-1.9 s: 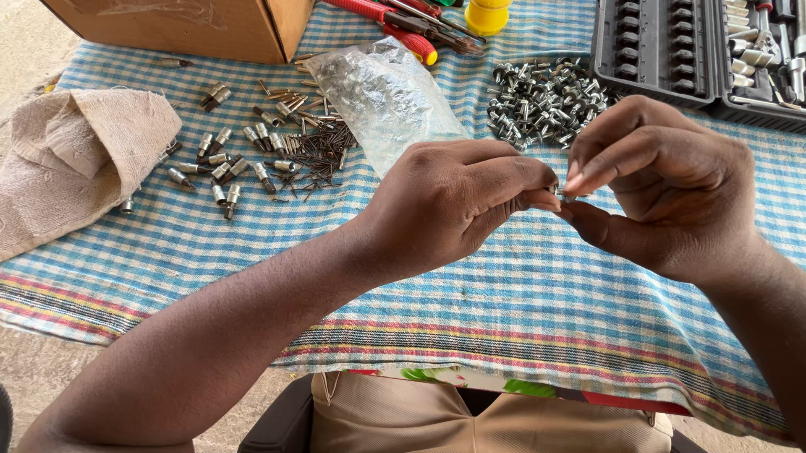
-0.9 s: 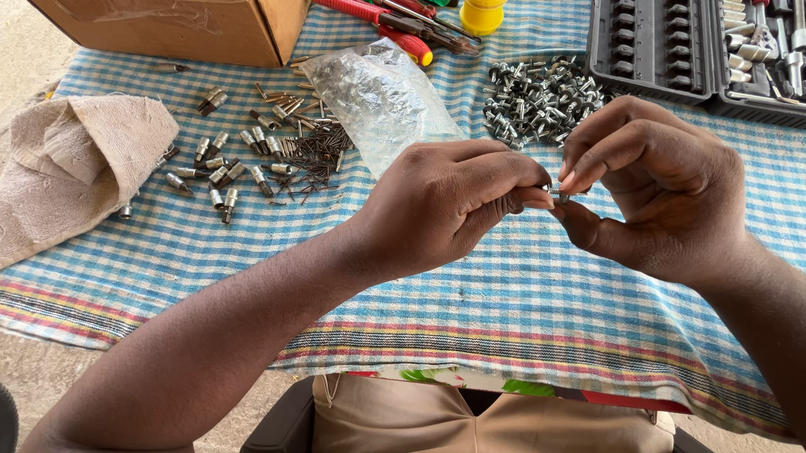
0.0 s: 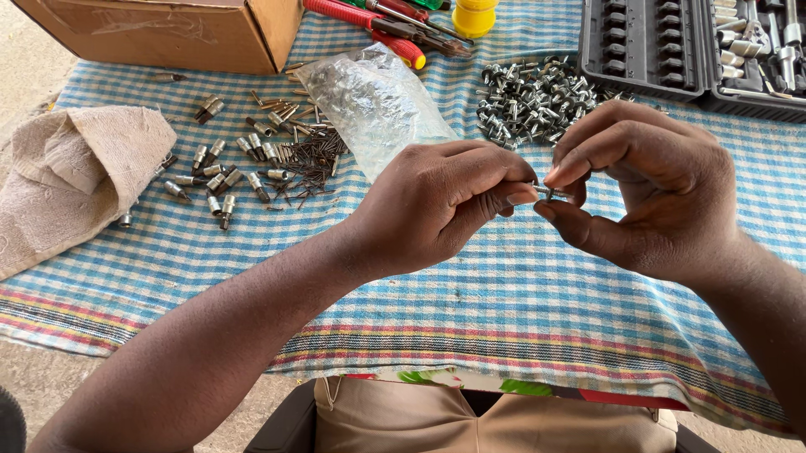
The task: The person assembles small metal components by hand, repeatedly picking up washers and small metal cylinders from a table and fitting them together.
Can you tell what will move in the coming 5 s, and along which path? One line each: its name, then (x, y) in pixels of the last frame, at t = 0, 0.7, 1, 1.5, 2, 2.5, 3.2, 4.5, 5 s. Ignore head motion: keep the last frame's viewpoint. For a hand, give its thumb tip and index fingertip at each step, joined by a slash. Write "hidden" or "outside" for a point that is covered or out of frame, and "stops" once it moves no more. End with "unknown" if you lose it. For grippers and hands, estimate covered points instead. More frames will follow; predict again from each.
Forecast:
small silver screw with washer: (550, 193) (541, 207) (535, 209) (546, 196) (537, 198) (544, 190) (537, 204) (527, 206) hidden
left hand: (521, 200)/(525, 183) (527, 203)/(503, 202) (525, 201)/(490, 210) (524, 196)/(521, 190) (526, 202)/(494, 207) (513, 191)/(521, 184) (529, 189)/(506, 213) (476, 134)/(465, 149) (380, 20)/(411, 50)
right hand: (548, 214)/(559, 179) (536, 224)/(550, 192) (529, 226)/(543, 200) (540, 208)/(554, 176) (533, 221)/(548, 186) (540, 201)/(555, 173) (529, 216)/(546, 184) (543, 217)/(541, 191) (501, 150)/(511, 108)

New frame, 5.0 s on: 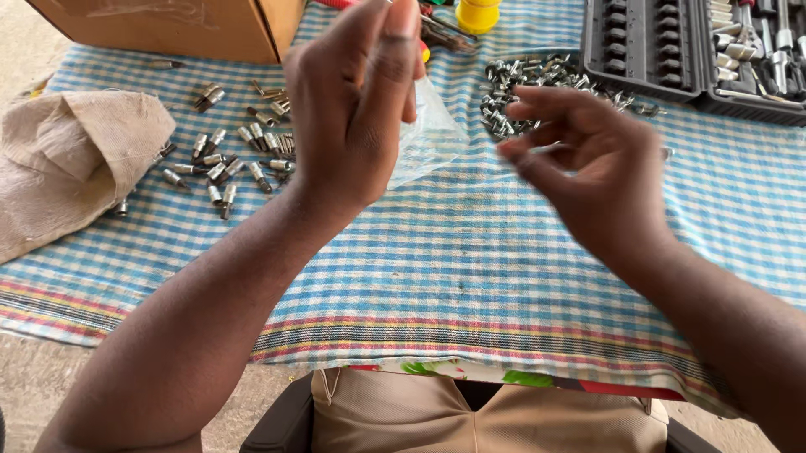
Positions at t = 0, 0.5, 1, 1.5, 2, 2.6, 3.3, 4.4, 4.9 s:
small silver screw with washer: hidden (594, 152) (559, 152) (530, 166) (534, 169) (538, 179) (539, 181) (529, 190) (540, 187)
left hand: (405, 11)/(430, 44) (515, 250)/(471, 230) (522, 189)/(524, 144) (512, 186)/(516, 157) (500, 187)/(519, 159) (527, 200)/(513, 182) (519, 199)/(526, 176) (500, 195)/(501, 197) (525, 202)/(508, 199)
right hand: (512, 148)/(524, 106) (606, 161)/(607, 140) (587, 148)/(576, 138) (548, 184)/(546, 155) (540, 191)/(544, 163) (535, 196)/(548, 169) (544, 198)/(549, 167) (540, 207)/(538, 191) (542, 207)/(546, 176)

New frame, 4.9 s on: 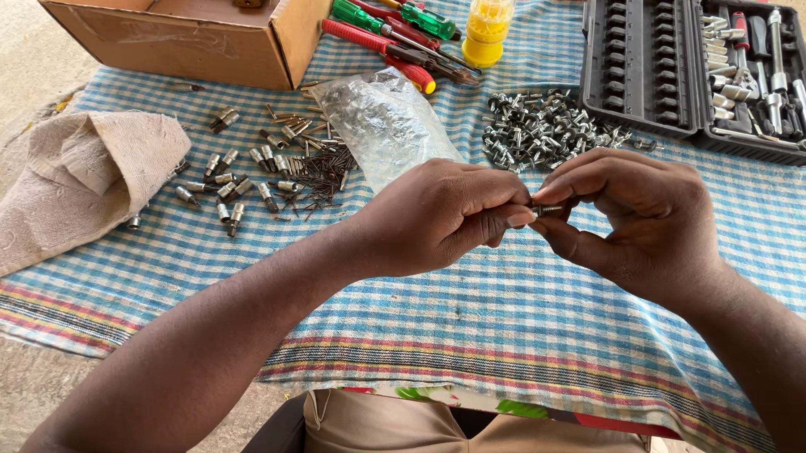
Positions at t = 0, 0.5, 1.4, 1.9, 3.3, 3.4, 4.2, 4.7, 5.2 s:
small silver screw with washer: (539, 209) (540, 202) (545, 201) (547, 204) (547, 205) (549, 204) (542, 195) (538, 191) (533, 190)
left hand: (524, 223)/(508, 219) (525, 200)/(504, 207) (531, 207)/(511, 209) (531, 210)/(508, 212) (535, 218)/(505, 219) (536, 216)/(505, 215) (529, 206)/(517, 208) (519, 196)/(515, 200) (515, 200)/(511, 200)
right hand: (541, 228)/(545, 198) (534, 230)/(544, 181) (547, 214)/(553, 186) (544, 219)/(558, 180) (541, 230)/(566, 184) (540, 226)/(557, 179) (550, 211)/(551, 193) (551, 202)/(547, 187) (546, 201)/(539, 191)

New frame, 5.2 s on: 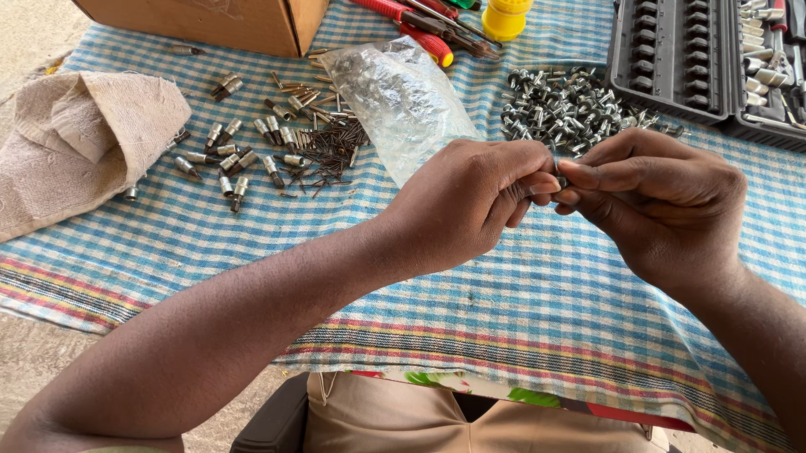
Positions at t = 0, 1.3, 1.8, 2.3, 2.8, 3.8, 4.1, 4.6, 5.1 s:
small silver screw with washer: hidden hidden (624, 173) (572, 186) (553, 182) (563, 197) (567, 209) (557, 203) (558, 186)
left hand: (539, 188)/(535, 188) (493, 63)/(466, 103) (525, 227)/(558, 200) (542, 214)/(551, 156) (538, 197)/(547, 168) (557, 204)/(530, 202) (555, 212)/(524, 213) (550, 206)/(528, 200) (538, 202)/(534, 182)
right hand: (572, 191)/(566, 180) (524, 162)/(527, 149) (635, 185)/(652, 166) (602, 191)/(600, 180) (570, 208)/(573, 174) (558, 211)/(571, 192) (559, 219)/(574, 206) (549, 218)/(558, 184) (561, 206)/(560, 172)

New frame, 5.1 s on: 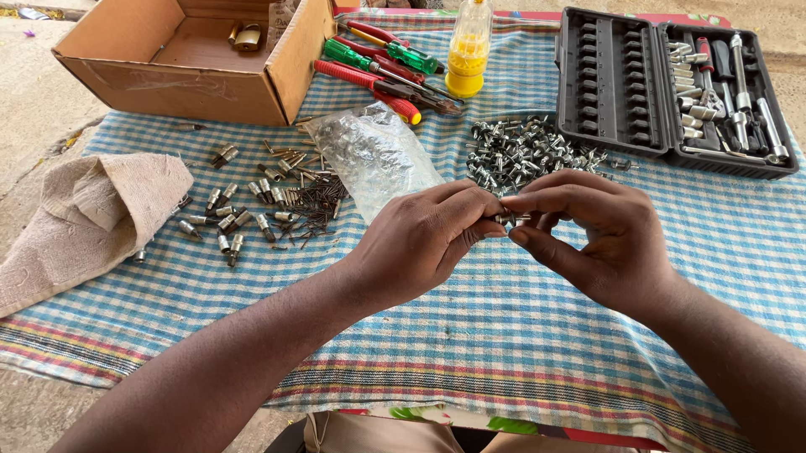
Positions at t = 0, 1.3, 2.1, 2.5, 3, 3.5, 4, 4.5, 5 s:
small silver screw with washer: (510, 219) (507, 209) (514, 221) (480, 272) hidden hidden hidden hidden hidden
small silver screw with washer: hidden hidden hidden hidden hidden (590, 196) (504, 217) (512, 218) (513, 214)
left hand: (495, 235)/(489, 217) (496, 224)/(487, 208) (499, 229)/(480, 227) (435, 117)/(409, 153) (479, 209)/(459, 206) (485, 235)/(503, 214) (500, 234)/(497, 208) (489, 225)/(498, 209) (490, 222)/(499, 212)
right hand: (516, 236)/(510, 206) (513, 231)/(518, 202) (516, 233)/(518, 213) (478, 276)/(475, 266) (604, 133)/(609, 130) (583, 212)/(600, 197) (514, 234)/(520, 208) (504, 232)/(520, 206) (503, 234)/(515, 201)

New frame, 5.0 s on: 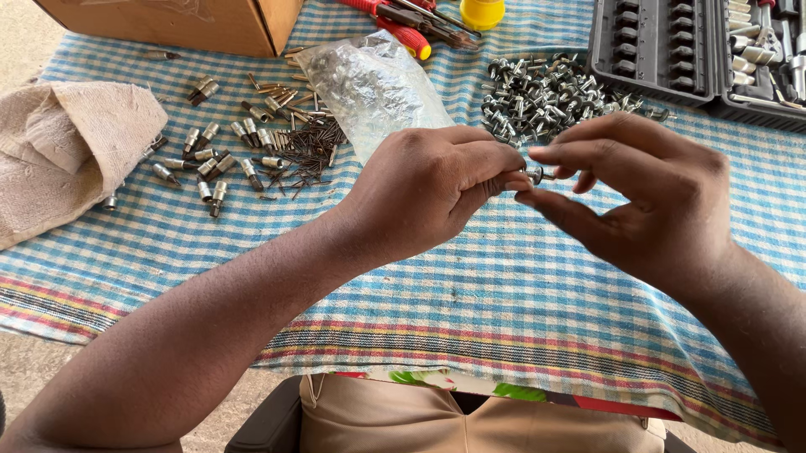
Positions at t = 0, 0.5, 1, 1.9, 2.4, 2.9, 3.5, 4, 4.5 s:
small silver screw with washer: (536, 175) (535, 173) (532, 152) hidden hidden hidden hidden hidden hidden
small silver screw with washer: hidden hidden hidden hidden (618, 152) (526, 192) (536, 189) (558, 203) (560, 223)
left hand: (509, 184)/(520, 172) (516, 184)/(509, 178) (475, 90)/(473, 61) (488, 161)/(491, 128) (496, 225)/(503, 206) (518, 215)/(507, 189) (513, 201)/(520, 190) (542, 218)/(530, 210) (547, 226)/(526, 235)
right hand: (523, 198)/(541, 160) (526, 194)/(541, 159) (542, 161)/(545, 146) (652, 78)/(659, 71) (626, 164)/(633, 144) (548, 207)/(538, 187) (550, 212)/(543, 179) (553, 224)/(560, 191) (546, 235)/(569, 206)

